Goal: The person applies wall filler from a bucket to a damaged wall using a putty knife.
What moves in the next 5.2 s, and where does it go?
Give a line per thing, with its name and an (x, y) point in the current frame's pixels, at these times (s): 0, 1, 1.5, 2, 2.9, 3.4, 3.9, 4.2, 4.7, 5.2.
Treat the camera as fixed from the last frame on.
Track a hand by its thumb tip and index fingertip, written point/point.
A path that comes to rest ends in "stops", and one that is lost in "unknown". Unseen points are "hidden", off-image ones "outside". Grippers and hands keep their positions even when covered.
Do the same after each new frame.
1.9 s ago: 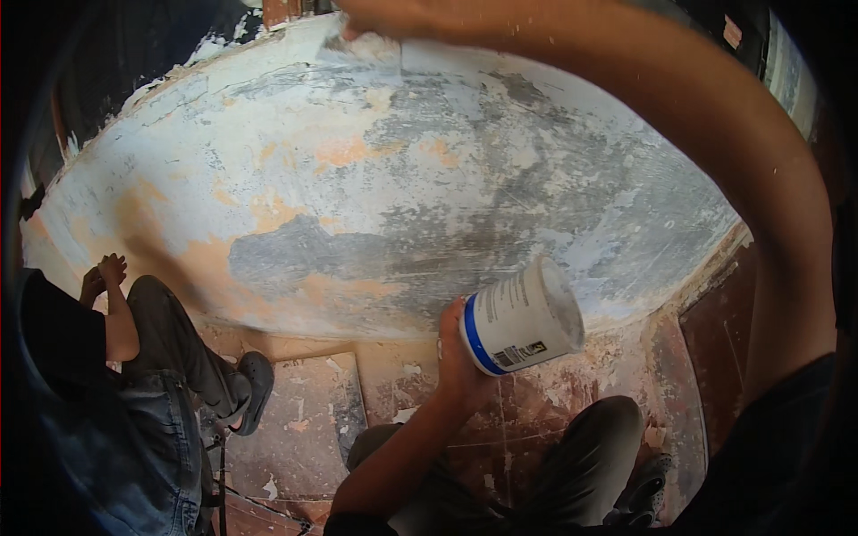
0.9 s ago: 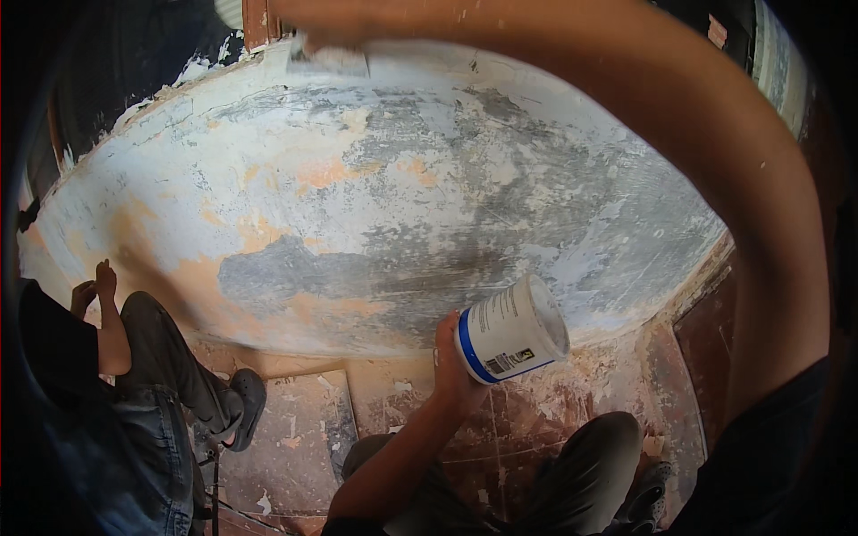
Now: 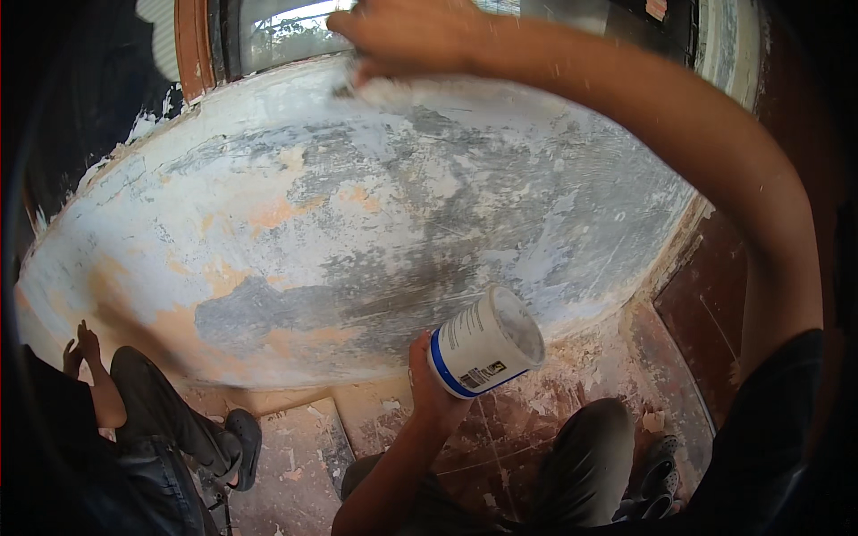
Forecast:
white filler bucket with blue stripe: (485, 342) (478, 343) (456, 337) (439, 330) (434, 332) (431, 330) (426, 325) (420, 324) stops
wide putty knife with orange handle: (378, 87) (388, 27) (527, 202) (546, 276) (531, 281) (529, 290) (523, 297) (521, 301) (518, 304) (512, 311)
left hand: (424, 331)/(464, 319) (442, 341)/(459, 321) (399, 345)/(436, 316) (377, 336)/(417, 311) (370, 337)/(412, 311) (368, 336)/(410, 310) (358, 337)/(399, 305) stops
right hand: (348, 67)/(352, 29) outside (533, 178)/(508, 223) (553, 254)/(534, 312) (536, 266)/(518, 322) (525, 284)/(515, 322) (521, 288)/(510, 326) (519, 289)/(510, 328) (517, 288)/(511, 331) (508, 297)/(502, 341)

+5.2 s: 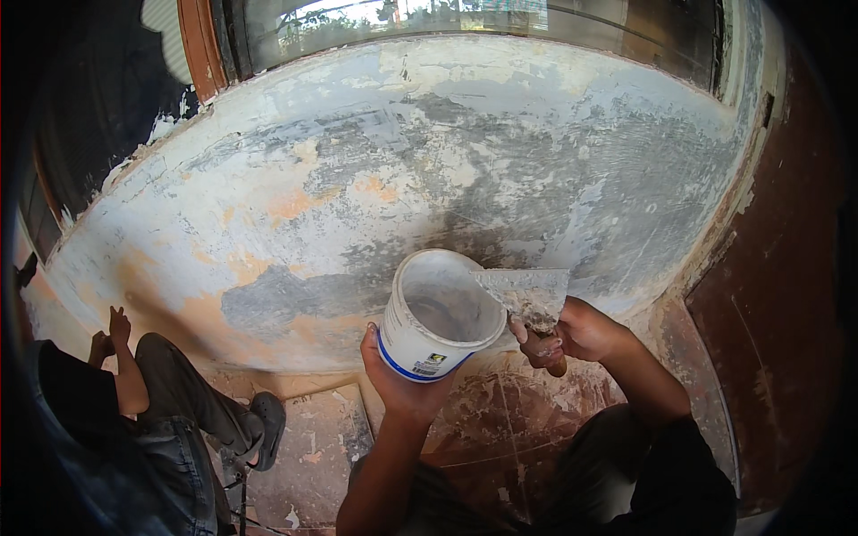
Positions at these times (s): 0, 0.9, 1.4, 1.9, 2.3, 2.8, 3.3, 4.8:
wide putty knife with orange handle: (534, 306) (542, 307) (522, 317) (539, 301) (573, 292) (530, 305) (528, 318) (524, 321)
right hand: (530, 291)/(522, 337) (541, 287)/(524, 343) (511, 313)/(506, 353) (533, 295)/(523, 336) (567, 282)/(558, 330) (519, 298)/(520, 340) (520, 310)/(523, 356) (523, 299)/(534, 350)

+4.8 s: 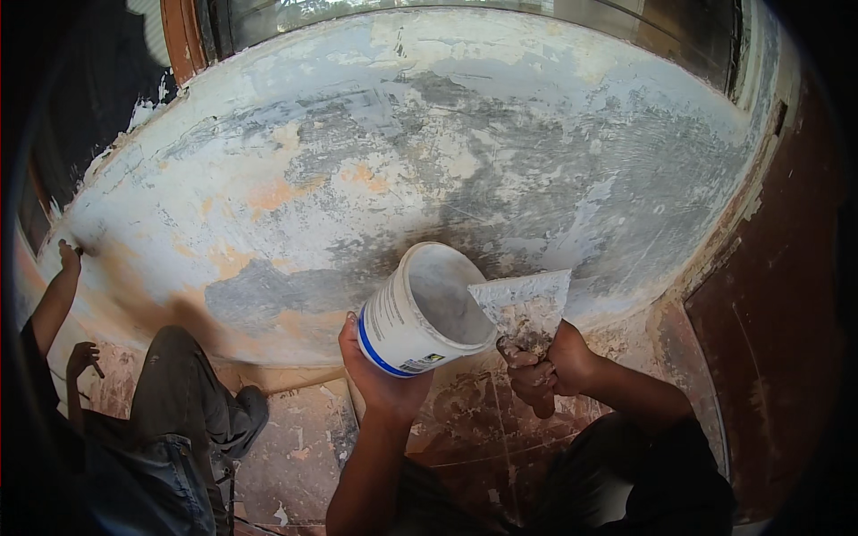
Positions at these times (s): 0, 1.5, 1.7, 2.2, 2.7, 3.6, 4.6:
white filler bucket with blue stripe: (426, 310) hidden (448, 316) (463, 327) (457, 313) (460, 315) (454, 310)
wide putty knife with orange handle: (524, 328) (477, 101) (477, 102) (485, 54) (509, 98) (585, 56) (630, 218)
right hand: (523, 304)/(533, 360) (494, 134)/(472, 78) (496, 127)/(468, 80) (504, 84)/(478, 37) (533, 105)/(526, 70) (597, 44)/(603, 66) (698, 165)/(638, 188)

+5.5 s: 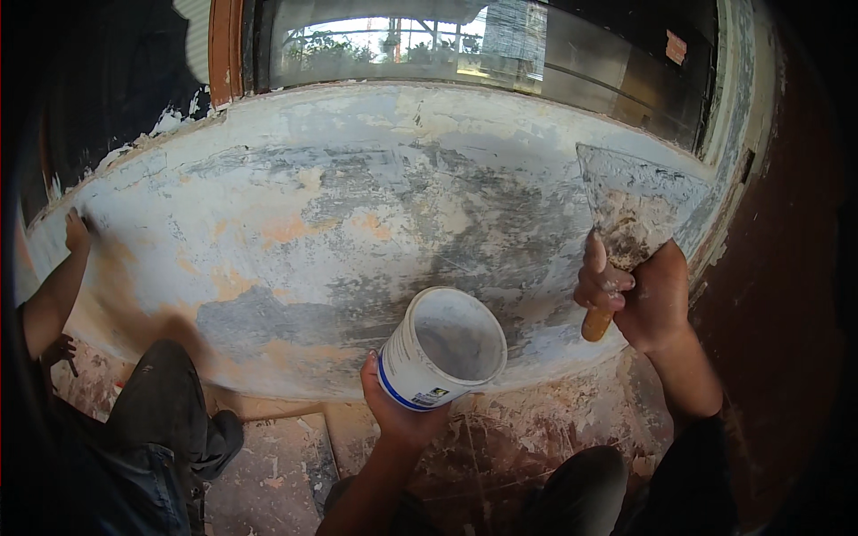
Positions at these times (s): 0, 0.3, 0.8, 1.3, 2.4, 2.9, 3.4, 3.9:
white filler bucket with blue stripe: (442, 348) (444, 348) (455, 351) (462, 359) (471, 370) (465, 367) (464, 361) (466, 360)
wide putty knife with orange handle: (627, 228) (519, 237) (475, 133) (470, 120) (514, 59) (472, 146) (496, 134) (520, 99)
left hand: (373, 355)/(417, 326) (372, 352)/(417, 324) (389, 350)/(435, 327) (396, 356)/(440, 335) (405, 364)/(453, 344) (398, 364)/(445, 341) stops
right hand: (637, 216)/(605, 253) (528, 241)/(535, 260) (474, 126)/(481, 102) (475, 112)/(486, 82) (534, 48)/(548, 34) (474, 143)/(485, 122) (497, 131)/(514, 108) (516, 102)/(539, 82)

